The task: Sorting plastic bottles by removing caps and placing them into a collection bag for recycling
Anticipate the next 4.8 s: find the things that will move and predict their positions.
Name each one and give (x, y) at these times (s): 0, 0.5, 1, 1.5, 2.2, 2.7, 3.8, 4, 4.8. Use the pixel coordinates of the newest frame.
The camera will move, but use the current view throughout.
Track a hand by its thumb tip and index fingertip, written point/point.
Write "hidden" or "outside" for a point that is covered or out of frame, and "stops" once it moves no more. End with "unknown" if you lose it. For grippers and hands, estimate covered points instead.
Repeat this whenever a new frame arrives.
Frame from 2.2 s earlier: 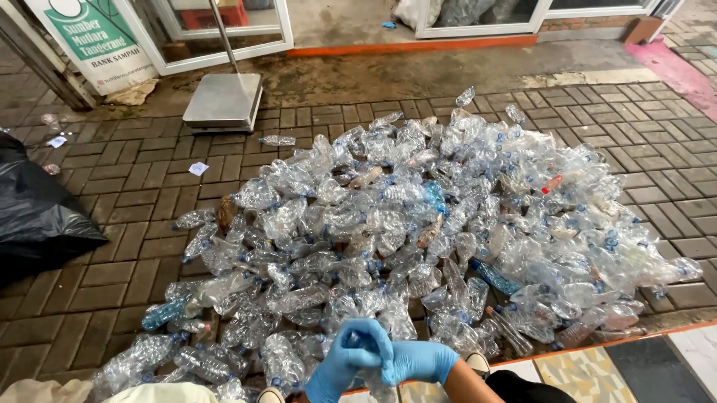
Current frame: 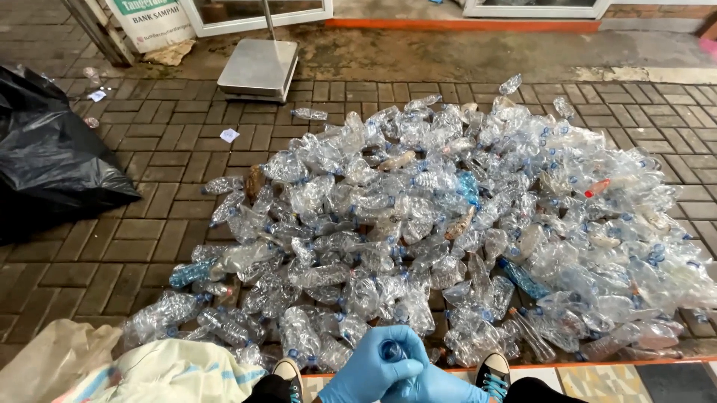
clear plastic bottle with blue neck ring: (395, 365) (387, 360) (384, 342) (398, 352) (514, 308) outside hidden hidden hidden
left hand: (420, 366)/(423, 363) (412, 362)/(418, 362) (408, 335)/(403, 338) (414, 337)/(406, 337) (421, 354)/(416, 292) (407, 376)/(411, 330) (361, 334)/(348, 301) (361, 338)/(345, 308) outside/(363, 392)
right hand: outside/(381, 393) (387, 395)/(369, 342) (373, 372)/(366, 342) (377, 363)/(383, 357) (485, 316)/(495, 309) outside (590, 343)/(589, 318) (479, 302)/(482, 283) (386, 352)/(394, 351)

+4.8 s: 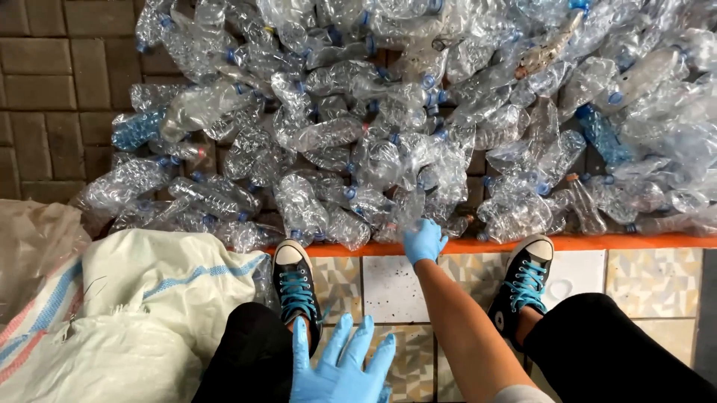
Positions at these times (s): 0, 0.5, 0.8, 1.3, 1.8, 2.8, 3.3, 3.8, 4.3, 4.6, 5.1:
clear plastic bottle with blue neck ring: (410, 213) (456, 175) (430, 251) (464, 374) (454, 385) (446, 340) (461, 374) outside (466, 337) (456, 328) outside
left hand: (387, 393)/(391, 339) (469, 344)/(427, 243) (489, 273)/(445, 207) outside (483, 400)/outside (470, 333)/(455, 361) (501, 398)/outside outside (505, 354)/(495, 374) (497, 342)/(486, 362) outside
right hand: (407, 227)/(416, 223) (445, 209)/(460, 179) (454, 298)/(457, 265) outside/(491, 319) (445, 351)/(455, 357) (437, 335)/(451, 329) (491, 361)/(444, 322) outside (441, 331)/(442, 316) (453, 307)/(455, 306) outside

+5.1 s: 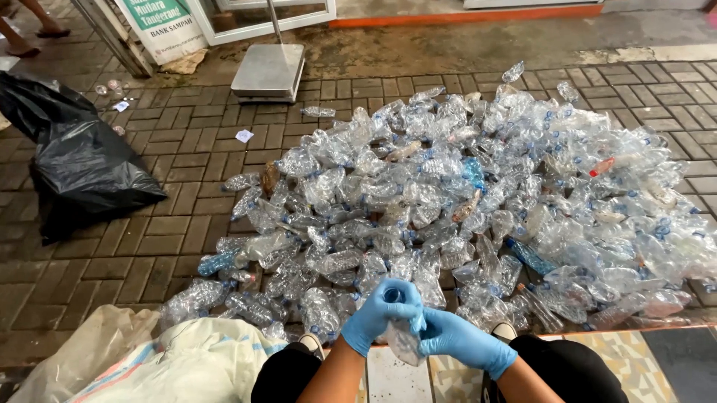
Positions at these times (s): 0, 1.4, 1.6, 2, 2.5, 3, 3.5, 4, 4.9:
clear plastic bottle with blue neck ring: (400, 326) (402, 286) (396, 295) (397, 302) (404, 314) (399, 302) (393, 300) (471, 268) outside
left hand: (419, 315)/(413, 311) (408, 263)/(408, 274) (397, 260)/(394, 274) (400, 281)/(390, 291) (421, 289)/(412, 299) (412, 282)/(406, 288) (400, 272)/(393, 281) (386, 276)/(410, 248) (407, 305)/(414, 290)
right hand: (417, 350)/(409, 330) (403, 308)/(407, 292) (398, 312)/(403, 293) (408, 297)/(399, 303) (420, 325)/(400, 331) (398, 322)/(408, 321) (397, 312)/(399, 314) (485, 294)/(485, 295) outside

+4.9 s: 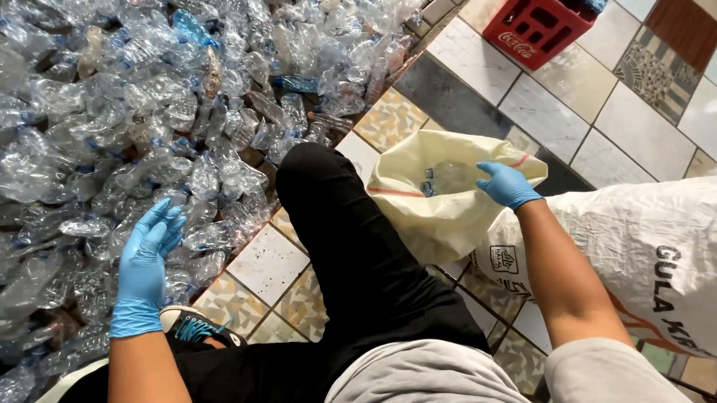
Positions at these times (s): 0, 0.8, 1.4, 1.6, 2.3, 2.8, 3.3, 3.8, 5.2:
pale yellow woven sack: (448, 198) (455, 188) (451, 194) (466, 196) (591, 141) (461, 202) (431, 189) stops
left hand: (161, 225)/(166, 204) (416, 172)/(410, 149) (385, 197)/(373, 196) (384, 199)/(367, 200) (393, 128)/(399, 61) (397, 210)/(394, 164) (376, 159)/(367, 104) (61, 182)/(24, 163) (96, 276)/(80, 261)
right hand: (477, 184)/(478, 166) (484, 171)/(505, 153) (500, 167)/(495, 171) (516, 162)/(509, 171) (712, 135)/(716, 123) (525, 175)/(531, 165) (462, 156)/(466, 130) (200, 95)/(185, 50) (177, 240)/(180, 242)

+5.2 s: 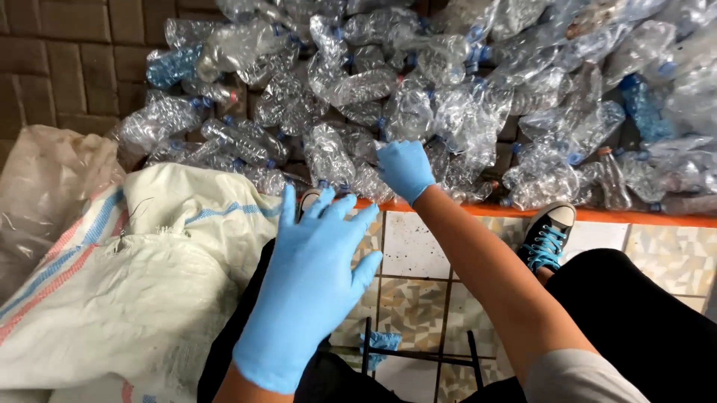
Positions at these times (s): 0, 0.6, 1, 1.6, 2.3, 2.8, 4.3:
crumpled clear plastic bottle: (375, 154) (522, 266) (488, 341) (486, 311) (466, 328) (458, 314) (481, 321)
left hand: (377, 251)/(374, 210) (543, 283)/(535, 280) (502, 357)/(500, 351) (508, 342)/(499, 319) (483, 305)/(480, 315) (487, 287)/(483, 285) (515, 371)/(511, 308)
right hand: (390, 160)/(391, 165) (500, 240)/(506, 240) (468, 311)/(488, 293) (469, 294)/(484, 273) (466, 317)/(481, 296) (457, 266)/(470, 265) (465, 297)/(470, 297)

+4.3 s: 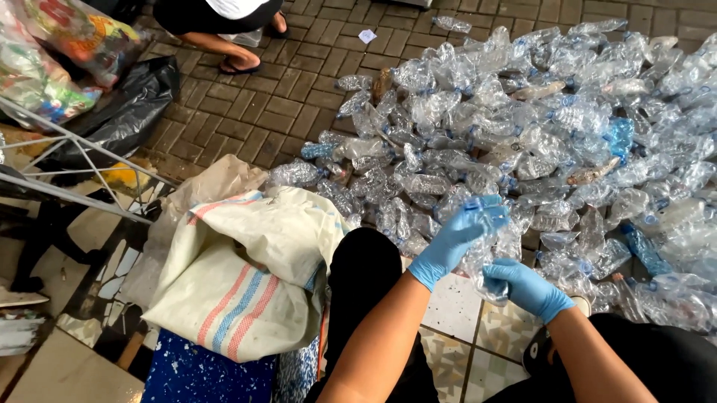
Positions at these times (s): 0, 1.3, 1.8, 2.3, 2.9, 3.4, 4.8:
crumpled clear plastic bottle: (486, 252) (485, 260) (486, 251) (474, 242) (484, 257) (478, 240) (492, 266)
left hand: (496, 218)/(497, 198) (472, 235)/(487, 228) (507, 234)/(498, 224) (491, 222)/(482, 216) (505, 240)/(501, 228) (490, 225)/(481, 224) (514, 262)/(508, 256)
right hand: (479, 268)/(483, 273) (537, 267)/(460, 282) (462, 264)/(477, 281) (464, 262)/(483, 236) (477, 281)/(469, 264) (474, 262)/(493, 270) (469, 304)/(470, 282)

